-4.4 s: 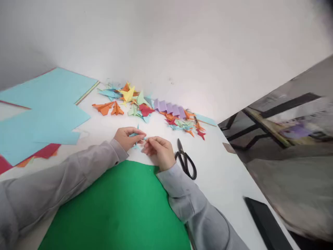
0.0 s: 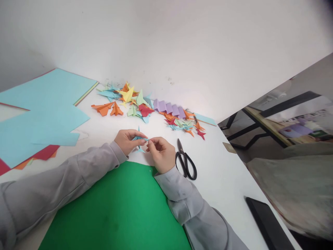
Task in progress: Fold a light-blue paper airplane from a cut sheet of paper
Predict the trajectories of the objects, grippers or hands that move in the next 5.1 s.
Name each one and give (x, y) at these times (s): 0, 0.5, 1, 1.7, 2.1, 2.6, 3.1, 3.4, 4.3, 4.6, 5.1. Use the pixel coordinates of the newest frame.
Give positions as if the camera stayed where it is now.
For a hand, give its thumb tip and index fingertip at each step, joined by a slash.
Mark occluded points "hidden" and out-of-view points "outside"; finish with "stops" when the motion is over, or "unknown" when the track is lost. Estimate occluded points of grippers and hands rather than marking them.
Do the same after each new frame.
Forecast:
small light-blue paper airplane: (140, 140) (143, 145) (142, 146) (137, 148) (137, 146) (138, 146) (140, 143) stops
right hand: (149, 141)/(148, 143) (152, 142)/(148, 144) (151, 144)/(146, 144) (144, 147)/(142, 146) (146, 142)/(143, 143) (145, 141)/(144, 142) (148, 141)/(145, 141) (147, 140)/(146, 143) (148, 141)/(147, 143) stops

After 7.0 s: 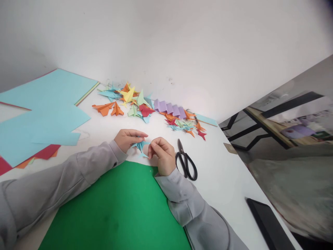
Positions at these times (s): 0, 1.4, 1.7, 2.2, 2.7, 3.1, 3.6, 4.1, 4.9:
small light-blue paper airplane: (141, 146) (144, 139) (144, 139) (147, 140) (145, 141) (146, 141) (148, 139) stops
right hand: (152, 141)/(151, 148) (149, 142)/(147, 141) (149, 141)/(148, 141) (151, 140)/(149, 140) (149, 143)/(148, 140) (151, 141)/(150, 142) (150, 142)/(161, 130) (147, 143)/(150, 142) (150, 143)/(154, 140)

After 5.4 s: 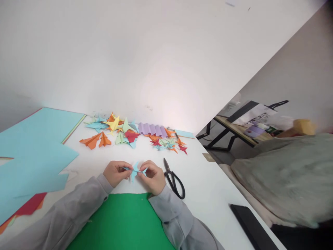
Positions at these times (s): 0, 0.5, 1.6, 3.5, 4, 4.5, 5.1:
small light-blue paper airplane: (135, 171) (135, 167) (147, 145) stops
light-blue cut paper sheet: (30, 175) (30, 175) (30, 175) hidden (11, 158) (12, 140) (126, 178)
left hand: (133, 172)/(133, 169) (130, 163)/(130, 154) (129, 161)/(129, 160) unknown
right hand: (138, 172)/(139, 171) (141, 167)/(143, 168) (148, 158)/(149, 157) (139, 171)/(139, 171) (138, 171)/(139, 172) (138, 170)/(138, 171) (139, 175)/(140, 161)

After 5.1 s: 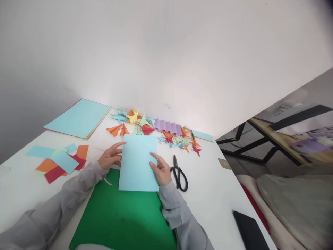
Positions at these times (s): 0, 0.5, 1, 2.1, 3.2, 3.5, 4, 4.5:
light-blue cut paper sheet: (139, 162) (134, 167) (132, 150) (139, 156) stops
left hand: (124, 157)/(126, 143) (122, 170)/(129, 157) (124, 161)/(126, 158) (130, 160)/(130, 153) (130, 160)/(129, 156) (131, 161)/(129, 157) stops
right hand: (150, 163)/(152, 152) (156, 161)/(144, 163) (151, 169)/(145, 158) (151, 157)/(148, 156) (155, 155)/(156, 166) (155, 155)/(156, 166) (155, 155)/(156, 166) (152, 157)/(151, 159)

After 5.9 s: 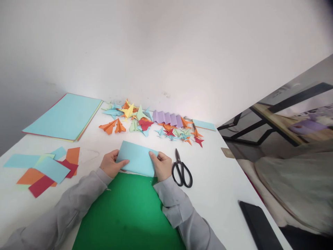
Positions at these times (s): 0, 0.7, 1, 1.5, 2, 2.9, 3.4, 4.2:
light-blue cut paper sheet: (137, 158) (139, 165) (141, 178) (141, 181) (140, 185) (140, 173) (139, 183) (139, 183)
left hand: (130, 160)/(127, 155) (131, 165)/(127, 161) (131, 174)/(130, 167) (129, 176)/(128, 168) (129, 178)/(128, 171) (130, 161)/(123, 159) (131, 161)/(130, 160) (131, 161)/(131, 162)
right hand: (150, 153)/(150, 158) (152, 152)/(150, 152) (144, 167)/(146, 170) (143, 174)/(147, 175) (140, 175)/(142, 181) (142, 163)/(146, 172) (139, 172)/(142, 179) (138, 170)/(143, 180)

